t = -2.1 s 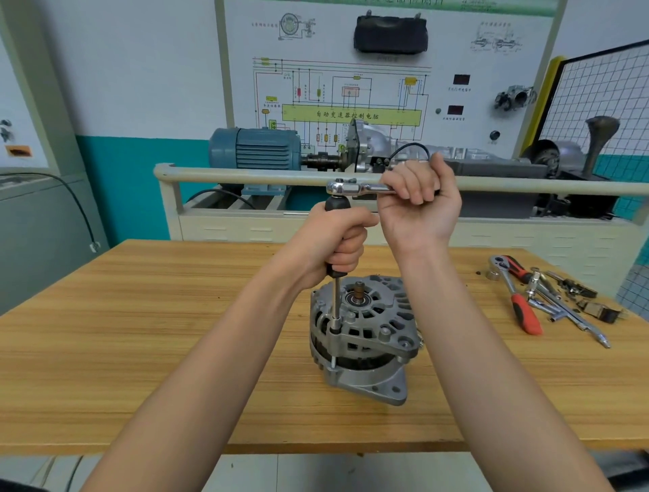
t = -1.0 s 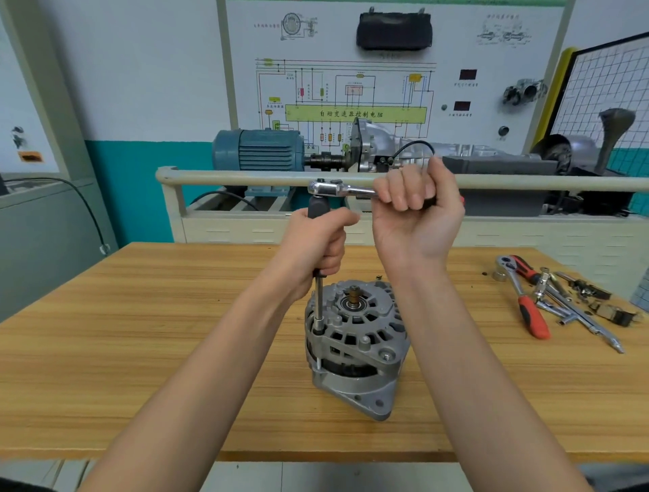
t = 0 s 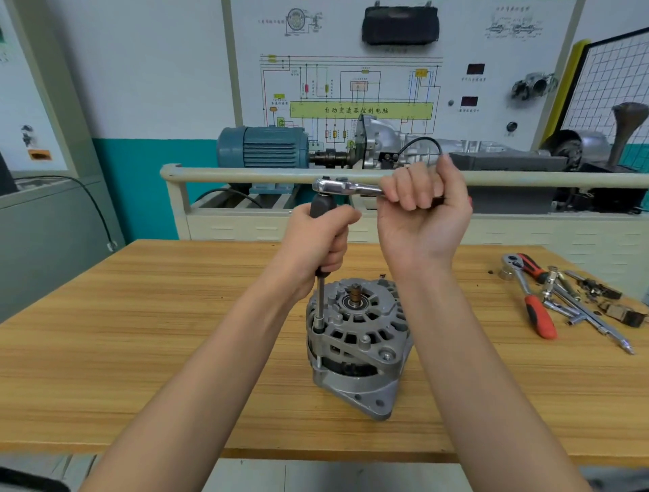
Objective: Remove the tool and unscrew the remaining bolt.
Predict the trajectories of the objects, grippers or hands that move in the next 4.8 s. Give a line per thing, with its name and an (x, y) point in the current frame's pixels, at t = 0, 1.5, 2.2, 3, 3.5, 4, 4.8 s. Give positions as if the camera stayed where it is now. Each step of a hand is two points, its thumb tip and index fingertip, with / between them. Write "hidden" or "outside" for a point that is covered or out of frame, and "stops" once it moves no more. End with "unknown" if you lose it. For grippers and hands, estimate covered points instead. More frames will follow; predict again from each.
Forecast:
ratchet wrench with red and black handle: (383, 192) (371, 186) (373, 189) (381, 198) (378, 191) (384, 192) (367, 194)
left hand: (356, 216)/(328, 231) (366, 224)/(334, 237) (345, 217)/(324, 226) (349, 221)/(330, 229) (356, 216)/(327, 231) (357, 223)/(330, 231) (341, 221)/(318, 231)
right hand: (426, 155)/(436, 195) (411, 152)/(427, 186) (411, 139)/(421, 190) (412, 157)/(417, 211) (420, 153)/(431, 191) (426, 147)/(433, 197) (402, 152)/(405, 201)

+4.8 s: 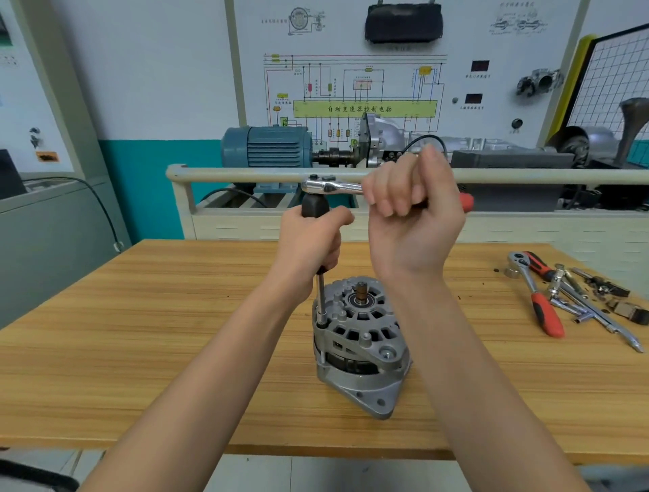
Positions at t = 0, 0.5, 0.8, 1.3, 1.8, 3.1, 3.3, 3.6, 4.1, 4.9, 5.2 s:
ratchet wrench with red and black handle: (375, 192) (374, 189) (359, 195) (381, 192) (379, 186) (386, 188) (372, 198) (379, 186) (367, 195) (376, 191) (356, 197)
right hand: (410, 149)/(413, 199) (407, 146)/(407, 190) (385, 154)/(383, 205) (418, 152)/(424, 194) (412, 142)/(424, 189) (420, 151)/(430, 191) (390, 166)/(395, 207) (420, 145)/(430, 186) (389, 158)/(396, 195) (409, 149)/(411, 196) (369, 163)/(380, 215)

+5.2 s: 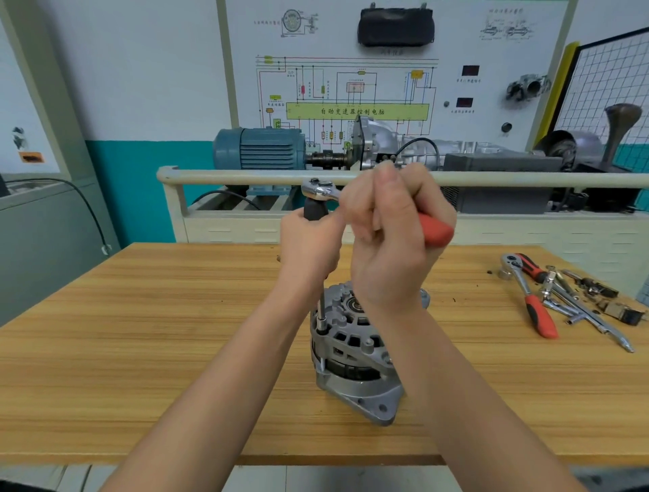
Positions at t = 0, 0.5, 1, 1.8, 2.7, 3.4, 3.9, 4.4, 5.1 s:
ratchet wrench with red and black handle: (360, 204) (395, 195) (393, 191) (347, 184) (340, 197) (354, 189) (355, 184) (359, 186) (427, 200)
black-handled socket driver: (318, 264) (330, 267) (334, 268) (308, 260) (301, 257) (302, 255) (304, 259) (344, 272) (347, 274)
silver car alternator: (362, 348) (362, 348) (362, 348) (362, 348) (354, 353) (349, 347) (349, 350) (355, 348) (364, 346)
left hand: (344, 215)/(329, 226) (372, 224)/(340, 241) (360, 223)/(344, 231) (331, 216)/(320, 227) (334, 218)/(313, 225) (341, 215)/(307, 230) (340, 218)/(311, 230) (395, 223)/(358, 243) (383, 220)/(356, 236)
right hand: (373, 169)/(385, 222) (427, 154)/(434, 204) (435, 148)/(445, 191) (378, 152)/(386, 184) (347, 161)/(359, 196) (390, 155)/(401, 186) (321, 256)/(329, 290) (320, 300)/(314, 299) (474, 147)/(481, 209)

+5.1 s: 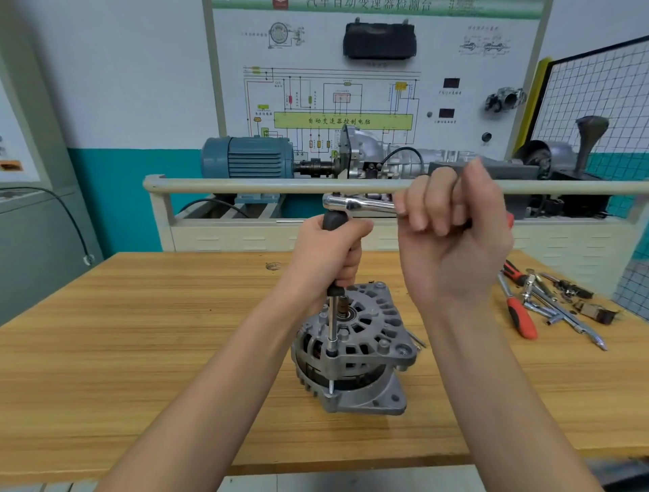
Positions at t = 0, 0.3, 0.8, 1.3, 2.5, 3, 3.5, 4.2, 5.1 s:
ratchet wrench with red and black handle: (408, 209) (395, 202) (399, 210) (388, 202) (382, 202) (403, 214) (391, 205) (392, 203) (387, 202)
left hand: (368, 227)/(343, 243) (380, 237)/(352, 252) (363, 231)/(334, 247) (382, 244)/(353, 257) (378, 240)/(335, 253) (363, 234)/(340, 242) (370, 239)/(336, 254) (375, 243)/(345, 255) (376, 242)/(345, 255)
right hand: (449, 160)/(456, 217) (449, 160)/(452, 206) (445, 164)/(452, 214) (432, 166)/(442, 208) (423, 170)/(436, 204) (451, 173)/(451, 229) (437, 168)/(449, 207) (436, 166)/(447, 206) (430, 160)/(444, 199)

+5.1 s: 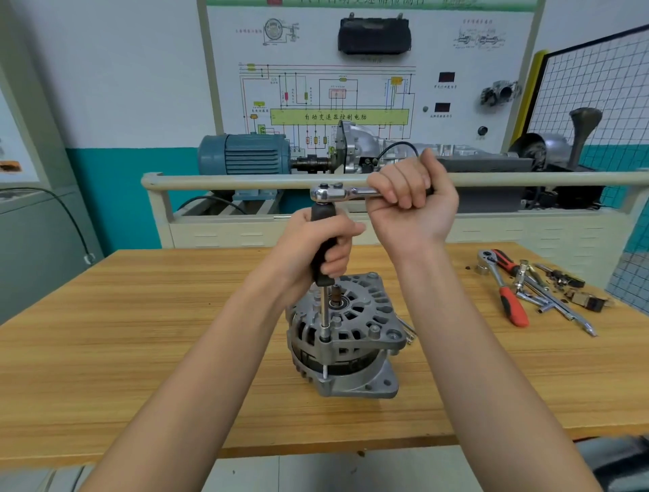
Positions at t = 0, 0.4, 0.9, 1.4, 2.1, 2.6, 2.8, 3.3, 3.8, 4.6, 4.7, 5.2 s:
ratchet wrench with red and black handle: (375, 193) (379, 201) (372, 193) (382, 204) (391, 194) (375, 191) (365, 194) (356, 193) (353, 197) (346, 205) (348, 203) (371, 190)
black-handled socket driver: (323, 270) (321, 269) (319, 270) (323, 270) (334, 271) (331, 269) (315, 270) (302, 267) (296, 266) (299, 267) (298, 267) (319, 269)
left hand: (365, 230)/(335, 243) (351, 222)/(326, 243) (359, 230)/(328, 243) (350, 223)/(326, 236) (380, 232)/(343, 248) (361, 232)/(342, 236) (347, 233)/(329, 235) (346, 229)/(320, 239) (333, 220)/(297, 238) (328, 223)/(303, 238) (328, 224)/(304, 237) (360, 234)/(331, 240)
right hand: (416, 151)/(429, 189) (426, 155)/(424, 201) (419, 148)/(428, 188) (424, 164)/(425, 204) (441, 152)/(448, 194) (415, 157)/(422, 192) (405, 163)/(413, 198) (398, 159)/(411, 192) (395, 153)/(402, 205) (371, 171)/(376, 214) (376, 165)/(390, 214) (411, 154)/(423, 189)

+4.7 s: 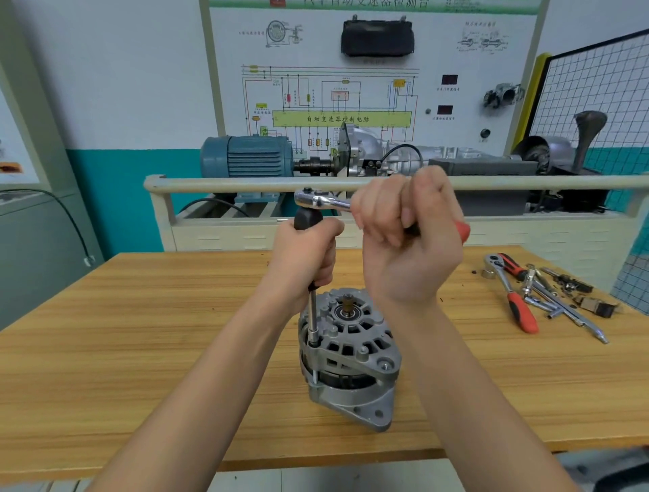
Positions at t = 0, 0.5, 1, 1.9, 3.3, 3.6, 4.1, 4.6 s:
ratchet wrench with red and black handle: (367, 211) (385, 196) (392, 204) (376, 214) (378, 197) (401, 206) (392, 202) (400, 206)
black-handled socket driver: (310, 275) (332, 277) stops
left hand: (339, 230)/(317, 244) (373, 241)/(345, 247) (365, 230)/(331, 244) (355, 233)/(331, 248) (379, 233)/(342, 251) (360, 231)/(338, 241) (367, 238)/(343, 246) (359, 232)/(337, 247)
right hand: (397, 172)/(412, 223) (427, 159)/(441, 195) (429, 158)/(442, 213) (406, 172)/(423, 224) (417, 164)/(429, 200) (447, 163)/(449, 211) (443, 160)/(452, 206) (449, 163)/(451, 213)

